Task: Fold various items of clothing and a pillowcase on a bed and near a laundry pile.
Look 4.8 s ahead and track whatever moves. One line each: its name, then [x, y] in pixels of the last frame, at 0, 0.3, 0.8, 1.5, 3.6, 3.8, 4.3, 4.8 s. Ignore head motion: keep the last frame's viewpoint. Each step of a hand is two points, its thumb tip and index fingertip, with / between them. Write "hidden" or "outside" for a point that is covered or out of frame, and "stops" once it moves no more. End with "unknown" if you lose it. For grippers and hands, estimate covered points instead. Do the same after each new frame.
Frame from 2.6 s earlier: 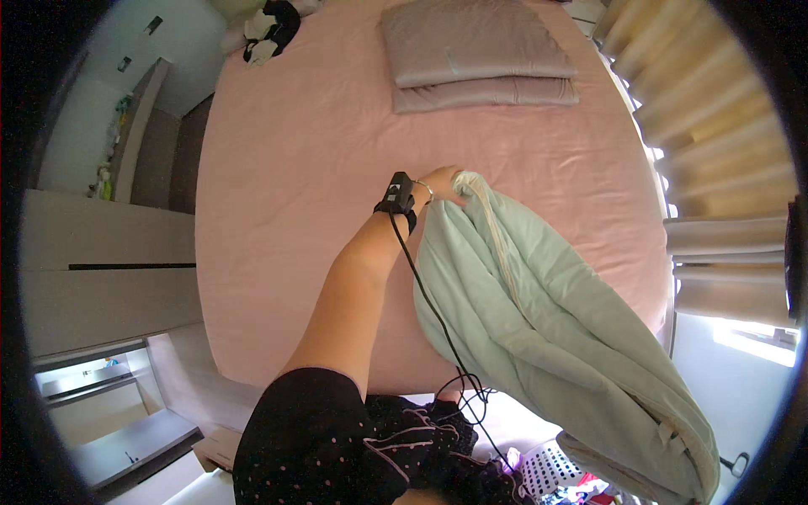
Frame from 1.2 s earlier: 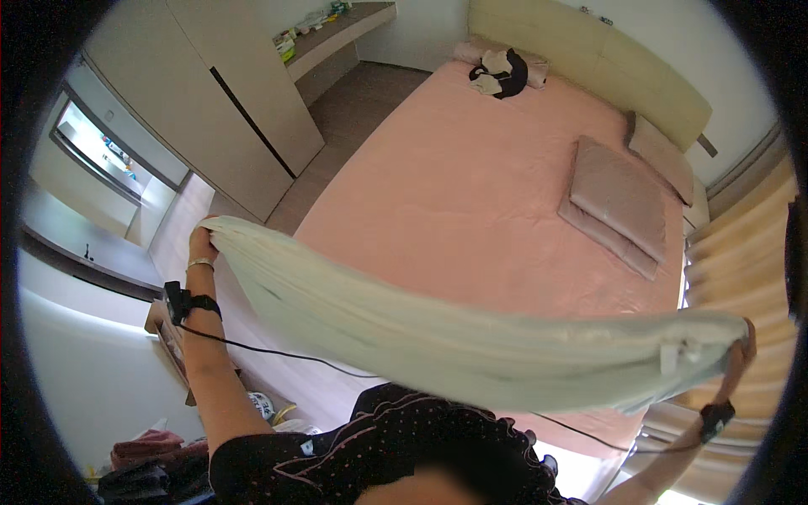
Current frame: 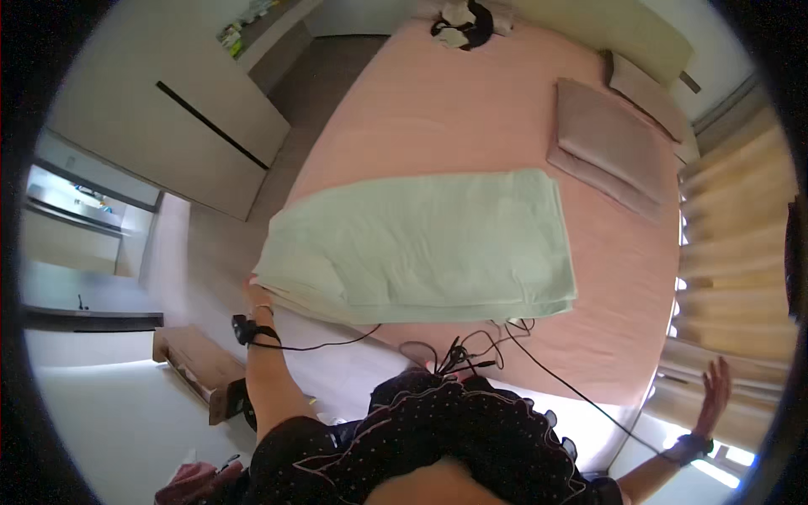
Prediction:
light green blanket: [423, 246] [439, 243] [458, 246] [452, 235] [476, 86] stops
left hand: [252, 278]/[251, 267] [324, 218]/[332, 209] [417, 274]/[404, 256] [413, 215]/[416, 198] [363, 130]/[372, 125] [358, 196]/[369, 193] [353, 263]/[362, 245] [223, 354]/[227, 335]
right hand: [718, 380]/[720, 359] [731, 418]/[739, 393] [714, 434]/[719, 409] [659, 358]/[656, 343] [452, 114]/[447, 113] [414, 209]/[404, 204] [434, 290]/[420, 274] [302, 375]/[293, 366]

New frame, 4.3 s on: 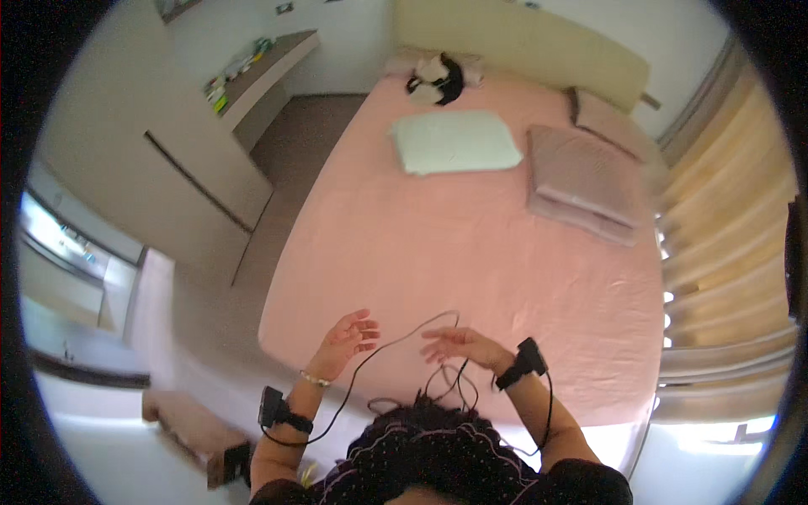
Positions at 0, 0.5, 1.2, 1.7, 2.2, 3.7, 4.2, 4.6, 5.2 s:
left hand: [360, 332]/[365, 313] [229, 424]/[231, 406] [154, 375]/[156, 365] [143, 294]/[147, 287] [177, 194]/[184, 191] [290, 72]/[293, 75] [312, 69]/[316, 73] [324, 65]/[327, 69] [330, 70]/[331, 74]
right hand: [443, 351]/[426, 337] [320, 444]/[308, 435] [166, 394]/[168, 392] [144, 300]/[147, 306] [180, 202]/[183, 207] [331, 92]/[330, 96] [361, 106]/[360, 111] [382, 139]/[379, 147] [433, 132]/[438, 139]

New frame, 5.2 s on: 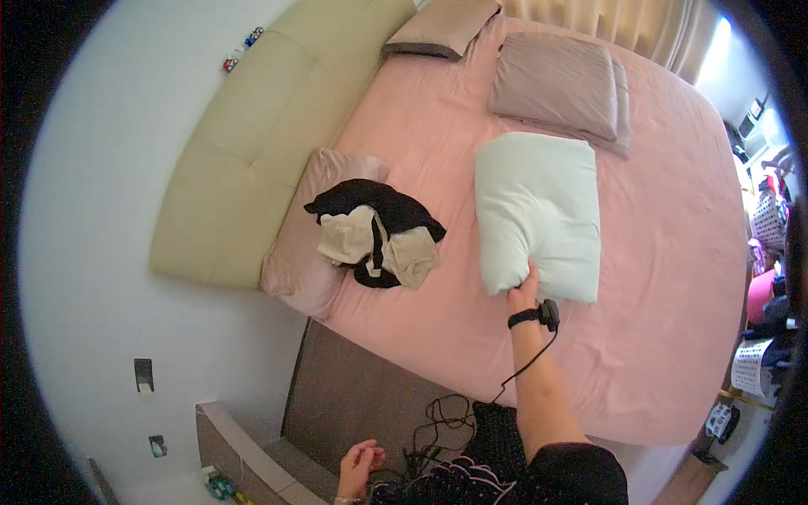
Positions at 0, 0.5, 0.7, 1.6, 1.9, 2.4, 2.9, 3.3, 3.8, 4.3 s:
light green blanket: [538, 215] [524, 224] stops
black and beige clothes bundle: [375, 234] [375, 234] [375, 234] [374, 226] [393, 239] [401, 236] stops
left hand: [370, 449]/[375, 444] [363, 458]/[367, 450] [360, 457]/[364, 449] [338, 460]/[339, 454] [331, 445]/[333, 440] [323, 436]/[326, 428] [480, 475]/[488, 468] outside outside unknown
right hand: [530, 259]/[521, 254] [496, 296]/[488, 298] [502, 311]/[496, 313] [326, 246]/[329, 233] [408, 257]/[406, 252] [459, 360]/[457, 356] [565, 486]/[565, 479] outside outside outside

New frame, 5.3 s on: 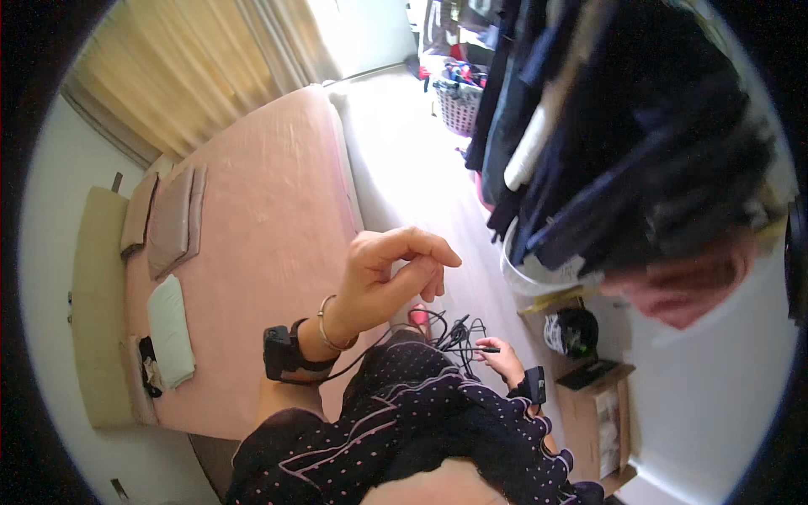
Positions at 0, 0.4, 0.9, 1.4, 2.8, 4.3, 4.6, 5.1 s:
purple patterned pants: hidden [468, 142] [468, 142] [468, 142] [471, 157] [383, 84] [364, 72] [390, 59]
left hand: [427, 262]/[447, 266] [372, 140]/[379, 159] [391, 68]/[395, 78] [404, 56]/[404, 64] [398, 110]/[398, 115] [369, 59]/[390, 51] [359, 51]/[370, 35] [379, 30]/[385, 27]
right hand: [479, 349]/[476, 342] [457, 245]/[455, 246] [436, 154]/[436, 155] [439, 136]/[441, 138] [493, 159]/[501, 161] [399, 67]/[405, 67] [364, 47]/[379, 37] [396, 42]/[404, 36]

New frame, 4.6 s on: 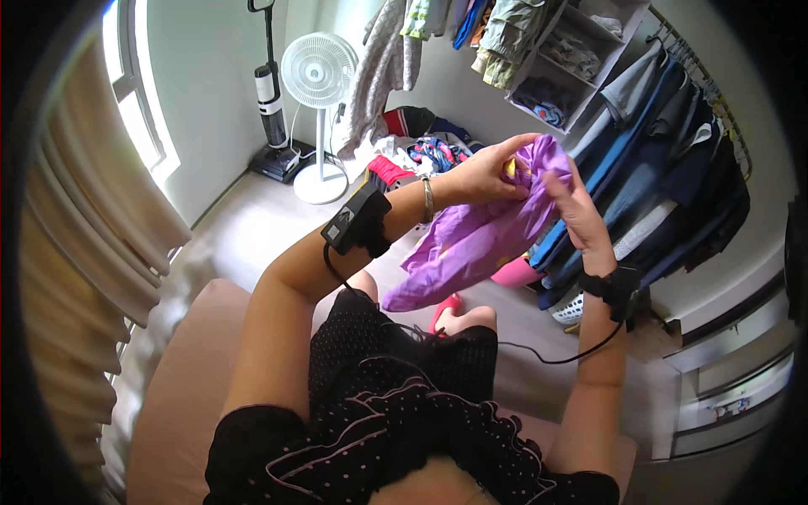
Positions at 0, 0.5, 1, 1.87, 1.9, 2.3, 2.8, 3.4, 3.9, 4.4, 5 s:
purple patterned pants: [486, 227] [497, 182] [461, 185] [486, 186] [482, 186] [468, 183] [477, 204] [471, 206] [470, 222] [465, 223] [459, 208]
left hand: [527, 191]/[540, 148] [489, 122]/[496, 117] [469, 126]/[482, 128] [471, 108]/[473, 107] [470, 109]/[471, 106] [461, 122]/[453, 113] [449, 124]/[462, 126] [467, 152]/[459, 150] [473, 168]/[482, 169] [497, 190]/[499, 177] [513, 141]/[527, 128]
right hand: [546, 182]/[546, 153] [565, 163]/[567, 149] [539, 176]/[536, 168] [554, 159]/[551, 159] [552, 162]/[552, 162] [545, 160]/[551, 159] [545, 166]/[554, 162] [533, 177]/[540, 179] [524, 182]/[527, 171] [498, 211]/[500, 193] [470, 248]/[471, 244]

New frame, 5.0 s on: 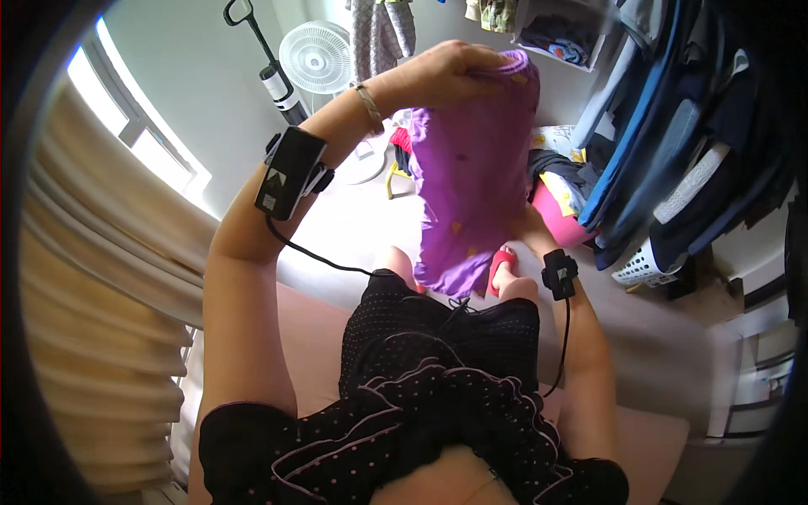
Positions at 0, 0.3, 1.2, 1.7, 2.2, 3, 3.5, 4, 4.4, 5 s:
purple patterned pants: [470, 177] [457, 170] [453, 195] [464, 202] [477, 250] [533, 233] [506, 222] [494, 227] [479, 228] [474, 138]
left hand: [503, 91]/[518, 72] [489, 102]/[506, 88] [416, 132]/[437, 113] [427, 163]/[458, 169] [437, 215]/[430, 203] [527, 276]/[535, 265] [483, 206]/[503, 211] [459, 208]/[485, 215] [461, 237]/[473, 229] [458, 136]/[447, 119]
right hand: [498, 216]/[502, 210] [485, 244]/[489, 241] [521, 216]/[519, 215] [541, 187]/[531, 178] [536, 216]/[541, 201] [545, 198]/[550, 182] [491, 204]/[507, 178] [521, 183]/[502, 180] [504, 227]/[497, 223] [496, 182]/[492, 176]

